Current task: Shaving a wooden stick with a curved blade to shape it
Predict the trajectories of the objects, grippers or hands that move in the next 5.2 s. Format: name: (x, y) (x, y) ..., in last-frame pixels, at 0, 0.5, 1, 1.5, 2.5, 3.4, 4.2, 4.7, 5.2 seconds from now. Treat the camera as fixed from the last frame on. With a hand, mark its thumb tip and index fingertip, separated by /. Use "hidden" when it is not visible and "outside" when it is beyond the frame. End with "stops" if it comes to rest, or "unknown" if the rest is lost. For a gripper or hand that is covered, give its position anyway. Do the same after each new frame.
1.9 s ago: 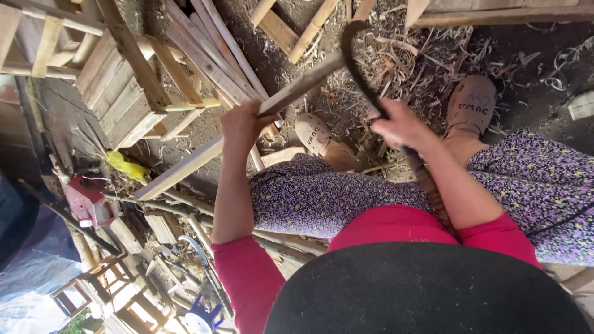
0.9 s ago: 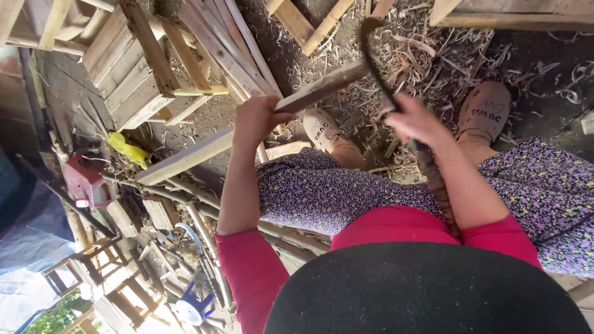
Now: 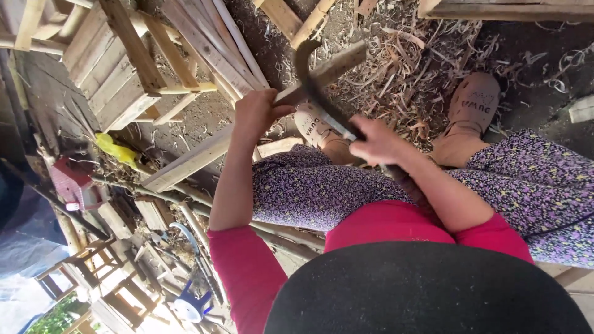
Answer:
long wooden slat: (255, 118) (267, 110) (263, 112) (259, 109) (268, 97) (250, 103) (266, 103) (269, 114) (253, 117)
curved billhook with wooden handle: (360, 139) (372, 124) (406, 110) (349, 144) (364, 139) (350, 148) (356, 140) (362, 134) (343, 153)
left hand: (293, 113)/(274, 109) (290, 115)/(271, 117) (286, 120)/(269, 120) (291, 105)/(275, 101) (280, 87)/(278, 88) (266, 94)/(268, 93) (273, 115)/(273, 102) (278, 129)/(277, 120) (276, 121)/(272, 111)
right hand: (355, 149)/(348, 132) (368, 131)/(363, 114) (391, 114)/(389, 104) (345, 155)/(341, 143) (358, 152)/(355, 137) (343, 162)/(341, 147) (346, 150)/(344, 139) (351, 140)/(351, 129) (335, 172)/(336, 155)

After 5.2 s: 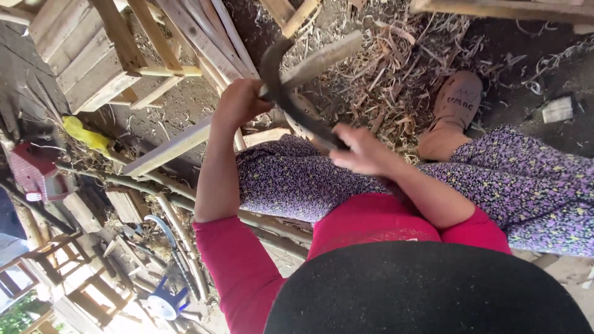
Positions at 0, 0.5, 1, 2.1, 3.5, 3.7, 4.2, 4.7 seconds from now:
long wooden slat: (246, 104) (251, 109) (266, 93) (250, 98) (258, 112) (264, 100) (248, 109) (245, 117)
curved billhook with wooden handle: (340, 145) (371, 119) (356, 131) (342, 145) (375, 118) (354, 135) (342, 135) (376, 114)
left hand: (270, 109)/(266, 99) (277, 112)/(275, 101) (275, 108)/(275, 95) (266, 109)/(264, 98) (283, 118)/(279, 107) (283, 110)/(279, 100) (273, 117)/(267, 107) (277, 120)/(271, 111)
right hand: (332, 163)/(332, 147) (358, 123)/(361, 112) (352, 141)/(352, 125) (340, 157)/(335, 143) (364, 124)/(366, 119) (349, 143)/(348, 129) (339, 145)/(333, 135) (364, 118)/(363, 110)

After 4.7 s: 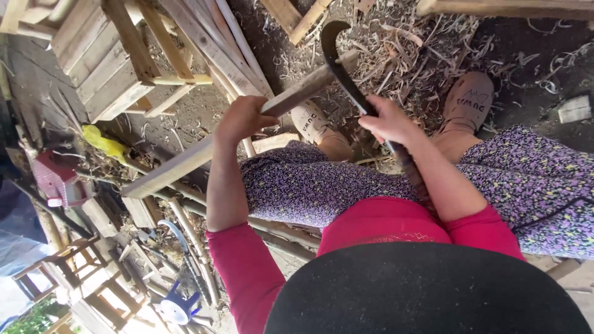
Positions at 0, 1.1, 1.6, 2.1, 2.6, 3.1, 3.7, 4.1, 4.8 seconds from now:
long wooden slat: (246, 122) (243, 118) (235, 117) (230, 81) (308, 59) (412, 62) (508, 138) (508, 124) (516, 147)
curved billhook with wooden handle: (375, 117) (379, 114) (381, 113) (379, 117) (371, 218) stops
left hand: (278, 125)/(271, 116) (270, 120)/(264, 116) (256, 120)/(253, 111) (248, 85)/(238, 71) (317, 103)/(312, 94) (395, 142)/(387, 102) (476, 172)/(526, 163) (492, 161)/(517, 123) (486, 134)/(517, 142)
right hand: (364, 121)/(363, 114) (366, 117)/(367, 114) (372, 117)/(372, 105) (365, 114)/(372, 110) (344, 115)/(352, 68) (423, 64)/(405, 30) (569, 129)/(508, 119) (592, 96)/(519, 81) (588, 120)/(520, 87)

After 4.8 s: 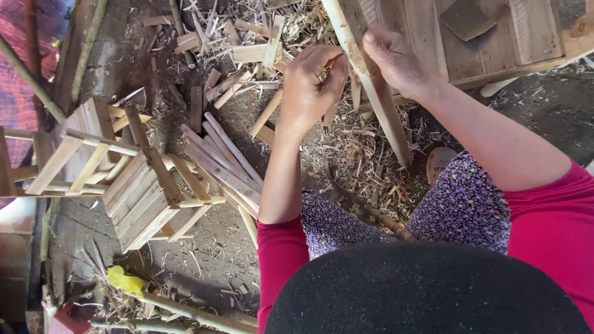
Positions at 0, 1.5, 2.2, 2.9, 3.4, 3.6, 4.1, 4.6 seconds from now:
long wooden slat: (367, 74) (371, 83) (372, 82) (365, 82) (359, 90) (359, 93) (360, 80) (362, 78)
left hand: (337, 64)/(344, 56) (349, 69)/(353, 58) (359, 80)/(355, 73) (353, 71)/(348, 69) (309, 60)/(313, 52) (273, 47)/(283, 68) (336, 63)/(337, 43) (341, 52)/(336, 42)
right hand: (368, 40)/(349, 50) (375, 49)/(364, 70) (375, 46)/(363, 54) (364, 52)/(368, 52) (366, 58)/(362, 31) (353, 73)/(349, 71) (366, 61)/(347, 52) (367, 57)/(358, 60)

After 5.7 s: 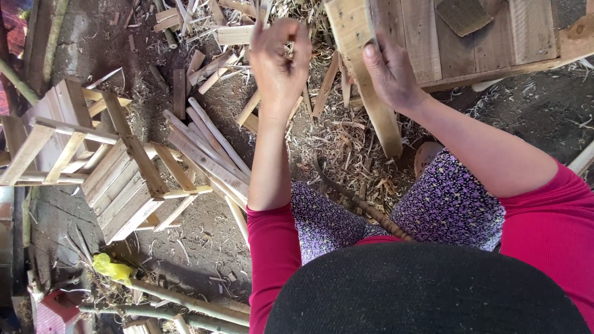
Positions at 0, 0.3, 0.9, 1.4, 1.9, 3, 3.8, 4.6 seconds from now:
long wooden slat: (362, 67) (358, 65) (361, 67) (357, 65) (357, 65) (293, 89) (230, 113) (227, 113)
left hand: (301, 31)/(306, 44) (337, 46)/(333, 28) (335, 38)/(329, 25) (296, 33)/(306, 39) (321, 38)/(321, 23) (321, 122)/(310, 84) (253, 116)/(231, 103) (246, 115)/(218, 108)
right hand: (367, 50)/(360, 55) (365, 46)/(342, 33) (363, 46)/(364, 56) (362, 51)/(363, 61) (361, 46)/(358, 54) (289, 56)/(280, 76) (213, 100)/(218, 104) (225, 109)/(219, 103)

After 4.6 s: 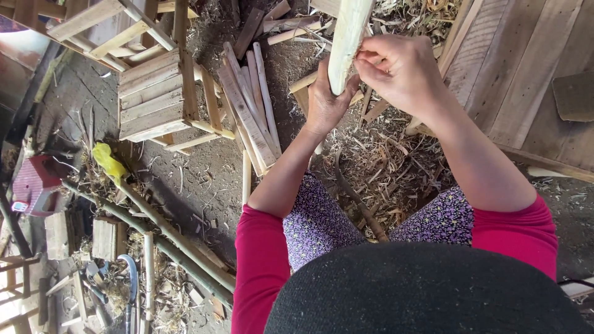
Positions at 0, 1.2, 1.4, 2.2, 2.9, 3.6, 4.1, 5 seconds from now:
long wooden slat: (341, 67) (348, 76) (344, 76) (347, 76) (338, 77) stops
left hand: (357, 79)/(336, 57) (356, 102)/(359, 72) (356, 99)/(357, 72) (348, 92)/(344, 65) (354, 96)/(350, 67) (347, 86)/(339, 66) (353, 87)/(334, 61) (360, 89)/(333, 73)
right hand: (359, 61)/(359, 53) (365, 63)/(361, 67) (363, 51)/(369, 56) (370, 66)/(362, 69) (344, 78)/(356, 76) (348, 70)/(358, 74) (362, 67)/(369, 79) (356, 68)/(361, 62)

